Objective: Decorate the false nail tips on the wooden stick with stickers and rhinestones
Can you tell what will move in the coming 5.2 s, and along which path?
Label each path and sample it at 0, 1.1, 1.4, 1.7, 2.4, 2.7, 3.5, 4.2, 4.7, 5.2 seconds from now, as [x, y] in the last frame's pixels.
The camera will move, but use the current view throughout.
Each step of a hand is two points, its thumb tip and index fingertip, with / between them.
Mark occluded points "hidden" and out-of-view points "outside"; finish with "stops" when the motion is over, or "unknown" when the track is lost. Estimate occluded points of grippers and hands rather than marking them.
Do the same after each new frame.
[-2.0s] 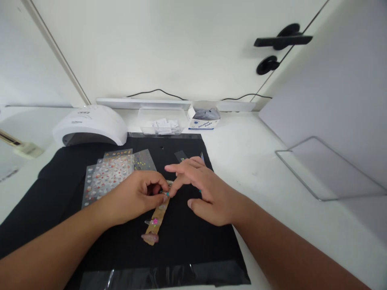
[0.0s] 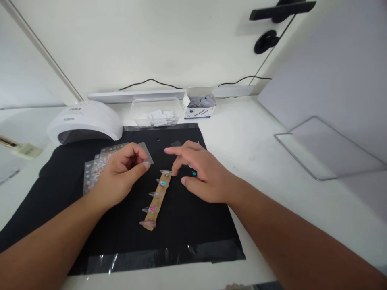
small pink flower sticker: [166, 150] [164, 148] [163, 151] [165, 149] [158, 172] [151, 173] hidden hidden hidden hidden
left hand: [149, 163]/[145, 162] [160, 169]/[161, 173] [160, 170]/[162, 174] [161, 170]/[163, 173] [153, 177]/[157, 169] [152, 177]/[149, 174] [153, 189]/[149, 187] [149, 178]/[148, 186] [156, 181]/[156, 187] [158, 186]/[159, 192]
right hand: [185, 178]/[163, 154] [170, 169]/[160, 153] [170, 170]/[161, 156] [171, 167]/[163, 153] [182, 185]/[159, 173] [177, 193]/[149, 174] [173, 206]/[137, 184] [239, 146]/[239, 155] [169, 187]/[168, 184] [164, 185]/[165, 188]

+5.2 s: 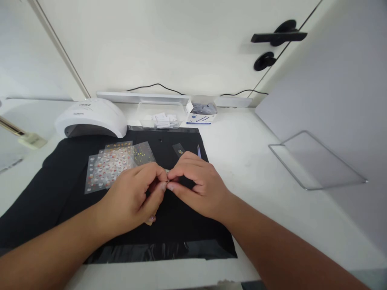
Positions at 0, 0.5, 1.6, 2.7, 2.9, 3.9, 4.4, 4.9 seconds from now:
small pink flower sticker: hidden hidden hidden [185, 154] [187, 154] [181, 156] [177, 145] [166, 149]
left hand: [161, 182]/[162, 188] [164, 187]/[163, 194] [166, 200]/[165, 209] [158, 169]/[167, 163] [161, 174]/[170, 165] [161, 175]/[177, 167] [155, 163]/[163, 152] [160, 168]/[165, 168]
right hand: [168, 181]/[169, 184] [172, 184]/[177, 195] [179, 200]/[192, 212] [177, 167]/[183, 157] [178, 166]/[183, 160] [180, 164]/[178, 161] [176, 158]/[176, 149] [168, 165]/[165, 153]

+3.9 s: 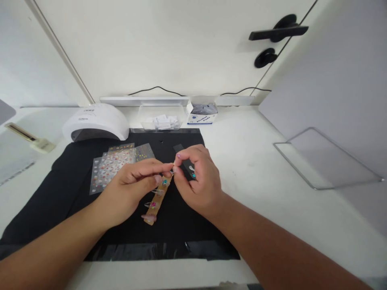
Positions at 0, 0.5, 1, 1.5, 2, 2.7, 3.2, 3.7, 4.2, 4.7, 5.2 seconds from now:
small pink flower sticker: [179, 156] [176, 146] [166, 150] [167, 148] [170, 147] [171, 147] [171, 148] [167, 151] [165, 150] [169, 148] [167, 147]
left hand: [161, 176]/[175, 168] [155, 164]/[163, 153] [160, 169]/[166, 169] [161, 162]/[163, 164] [159, 161]/[161, 166] [158, 159]/[158, 164] [159, 166]/[160, 172] [157, 171]/[164, 173] [151, 174]/[164, 164] stops
right hand: [179, 165]/[176, 162] [176, 159]/[175, 150] [168, 166]/[166, 154] [171, 165]/[167, 151] [174, 166]/[169, 150] [177, 166]/[170, 150] [174, 169]/[168, 151] [170, 172]/[166, 159] [170, 163]/[161, 154] [172, 159]/[165, 151] [170, 161]/[164, 150]

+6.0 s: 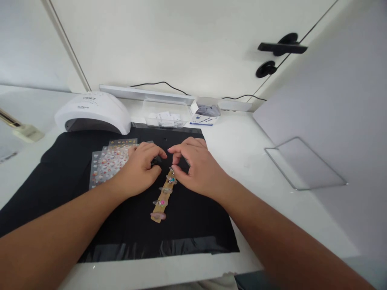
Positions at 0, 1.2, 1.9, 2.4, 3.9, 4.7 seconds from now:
left hand: [154, 166]/[164, 161] [153, 165]/[161, 160] [157, 170]/[169, 175] [158, 170]/[173, 171] [160, 172]/[172, 174] [169, 169]/[174, 173]
right hand: [176, 163]/[168, 156] [179, 167]/[165, 162] [181, 168]/[165, 163] [181, 169]/[166, 163] [182, 168]/[167, 152] [177, 171]/[167, 158]

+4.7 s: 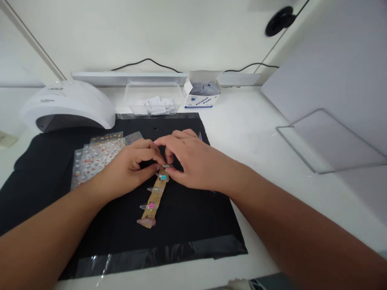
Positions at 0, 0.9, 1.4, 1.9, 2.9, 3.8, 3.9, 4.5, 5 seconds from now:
clear strip of flower stickers: hidden [213, 189] [213, 189] [213, 189] [194, 166] [183, 192] [178, 181] [173, 176] [176, 188]
left hand: [159, 163]/[165, 168] [158, 161]/[165, 168] [153, 155]/[157, 147] [150, 154]/[150, 162] [139, 146]/[136, 128] [168, 194]/[162, 202] [174, 196]/[170, 203] [166, 185]/[164, 189] [171, 188]/[156, 167]
right hand: [168, 165]/[155, 151] [170, 165]/[157, 150] [177, 168]/[159, 156] [177, 173]/[154, 160] [179, 151]/[183, 139] [182, 158]/[179, 178] [180, 159]/[170, 171] [173, 172]/[164, 179] [172, 180]/[165, 187]

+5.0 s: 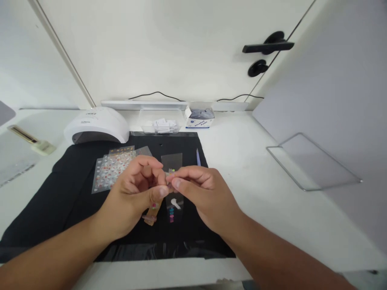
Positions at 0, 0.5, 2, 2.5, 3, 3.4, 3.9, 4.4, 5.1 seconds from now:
clear strip of flower stickers: [173, 189] [170, 189] [165, 191] [169, 199] [181, 185] [182, 179] [188, 173] [184, 177] [184, 177]
small pink flower sticker: hidden hidden hidden hidden [190, 168] [181, 170] hidden hidden hidden
left hand: [169, 184]/[160, 170] [159, 184]/[163, 179] [158, 187]/[164, 184] [165, 195]/[174, 201] [145, 172]/[151, 159] [153, 174]/[158, 169] [148, 173]/[149, 173] [158, 199]/[174, 205] [170, 206]/[163, 207]
right hand: [170, 180]/[165, 184] [170, 182]/[167, 198] [170, 190]/[162, 203] [166, 191]/[174, 202] [195, 156]/[196, 166] [189, 162]/[190, 171] [199, 148]/[206, 154] [187, 173]/[180, 174] [169, 209]/[173, 209]

